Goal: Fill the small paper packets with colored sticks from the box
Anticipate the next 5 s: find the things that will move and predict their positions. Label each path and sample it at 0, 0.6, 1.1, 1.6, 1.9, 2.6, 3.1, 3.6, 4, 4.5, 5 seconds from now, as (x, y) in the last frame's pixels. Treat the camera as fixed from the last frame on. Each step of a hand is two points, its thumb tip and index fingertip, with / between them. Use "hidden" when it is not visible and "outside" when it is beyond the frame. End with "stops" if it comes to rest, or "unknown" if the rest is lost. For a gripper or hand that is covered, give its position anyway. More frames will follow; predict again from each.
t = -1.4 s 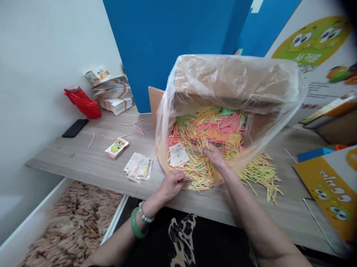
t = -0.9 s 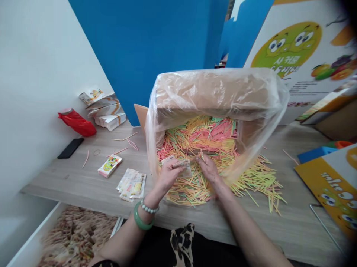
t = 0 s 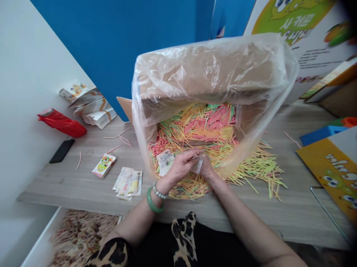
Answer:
small printed paper packet: (197, 163) (183, 163) (185, 165) (184, 163) (185, 167) (186, 176) (184, 174) (181, 168) (182, 162) (183, 161) (184, 165)
bunch of colored sticks: (196, 152) (195, 155) (201, 151) (199, 149) (190, 152) (192, 156) (189, 158) (186, 159) (183, 158) (185, 154) (187, 156)
left hand: (198, 157)/(198, 160) (185, 160)/(185, 159) (188, 162)/(186, 162) (186, 165)/(180, 171) (190, 168)/(182, 172) (193, 172)/(188, 175) (191, 169)/(184, 174) (188, 168)/(183, 172) (185, 162)/(183, 163) (184, 155)/(187, 159) (185, 157)/(187, 163)
right hand: (189, 157)/(190, 159) (193, 155)/(192, 155) (199, 141)/(202, 141) (198, 134)/(201, 138) (191, 138)/(192, 141) (192, 148)/(195, 150) (191, 147)/(193, 151) (187, 149)/(189, 152) (186, 149)/(186, 154) (186, 145)/(181, 145) (188, 140)/(181, 140)

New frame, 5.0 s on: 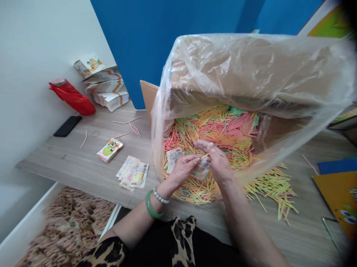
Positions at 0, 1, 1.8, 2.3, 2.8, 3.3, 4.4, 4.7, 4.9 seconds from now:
small printed paper packet: (202, 168) (186, 178) (168, 177) (136, 175) (134, 175) (127, 176) stops
small printed paper packet: (174, 158) (174, 158) (174, 158) (174, 158) (179, 161) (173, 184) (173, 165) stops
left hand: (203, 159)/(202, 165) (187, 168)/(192, 169) (167, 181)/(173, 179) (136, 168)/(135, 173) (131, 168)/(132, 173) (170, 175)/(172, 173) (177, 164)/(177, 161) (174, 165)/(174, 162) (176, 165)/(176, 164)
right hand: (211, 142)/(199, 140) (190, 160)/(180, 159) (171, 180)/(169, 178) (180, 161)/(186, 158) (189, 158)/(188, 160) (176, 175)/(173, 176) (198, 164)/(194, 162) (198, 157)/(195, 156) (199, 154)/(200, 155)

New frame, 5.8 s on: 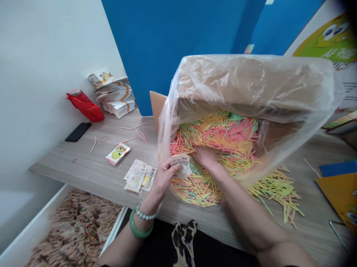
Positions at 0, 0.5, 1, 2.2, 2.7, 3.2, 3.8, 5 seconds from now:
small printed paper packet: (181, 165) (180, 166) (204, 157) (195, 149) (191, 161) (193, 165) (196, 166) (187, 163)
bunch of colored sticks: (209, 151) (208, 148) hidden (204, 149) (201, 154) (211, 151) (203, 153) hidden
left hand: (181, 164)/(181, 164) (181, 164)/(181, 163) (202, 154)/(207, 152) (199, 150)/(198, 148) (195, 156)/(194, 157) (196, 161)/(194, 167) (199, 164)/(193, 170) (189, 165)/(190, 164)
right hand: (193, 153)/(193, 152) (202, 148)/(200, 152) (197, 156)/(195, 158) (199, 157)/(198, 156) (198, 160)/(196, 161) (208, 148)/(208, 147) (202, 146)/(202, 148) (188, 169)/(190, 173)

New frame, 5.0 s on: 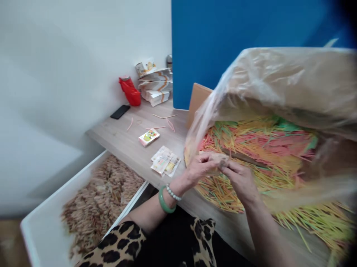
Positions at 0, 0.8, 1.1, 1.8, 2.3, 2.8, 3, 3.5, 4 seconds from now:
small printed paper packet: (219, 161) (192, 169) (174, 164) (166, 163) stops
small printed paper packet: (209, 156) (209, 156) (209, 156) (223, 161) (213, 157) (207, 154) (208, 154) (217, 165) (229, 168)
bunch of green and yellow sticks: hidden hidden hidden hidden hidden hidden (232, 137) (234, 162) (238, 165)
left hand: (221, 162)/(222, 163) (194, 165)/(196, 170) (178, 155)/(180, 158) (219, 165)/(216, 154) (211, 159)/(208, 156) (208, 157)/(210, 154) (209, 156)/(209, 152) (219, 169)/(218, 163) (229, 165)/(225, 166)
right hand: (217, 167)/(217, 171) (193, 173)/(192, 179) (210, 165)/(212, 165) (223, 164)/(224, 166) (213, 120)/(210, 116) unknown

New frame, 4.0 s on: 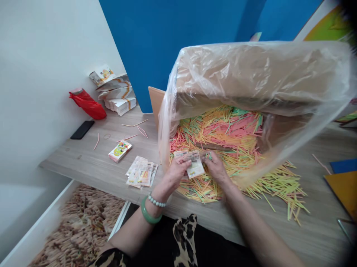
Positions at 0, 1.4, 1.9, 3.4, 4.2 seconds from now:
small printed paper packet: (195, 165) (191, 169) (189, 168) (185, 161) (150, 181)
bunch of green and yellow sticks: (208, 156) (201, 156) (200, 153) (186, 160) (150, 183)
left hand: (197, 161)/(196, 162) (195, 167)/(187, 174) (192, 167)/(185, 174) (186, 153)/(189, 156) (154, 172)/(154, 176)
right hand: (203, 157)/(203, 157) (200, 150)/(201, 152) (201, 146)/(202, 149) (195, 155)/(191, 150) (183, 184)/(181, 184)

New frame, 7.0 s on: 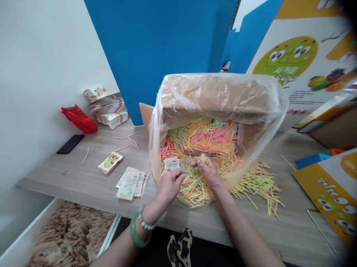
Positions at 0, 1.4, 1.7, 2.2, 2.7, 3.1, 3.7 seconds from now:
small printed paper packet: (172, 165) (172, 165) (172, 165) (172, 167) (178, 170) (182, 167) (185, 168)
left hand: (185, 175)/(187, 179) (174, 168)/(167, 166) (170, 167)/(165, 165) (167, 165)/(167, 166) (180, 168)/(175, 166) (186, 166)/(185, 163) (188, 164)/(183, 169)
right hand: (198, 160)/(196, 160) (200, 161)/(198, 162) (199, 162)/(198, 161) (199, 163)/(198, 164) (198, 162)/(199, 160) (203, 161)/(201, 161) (204, 157)/(205, 156)

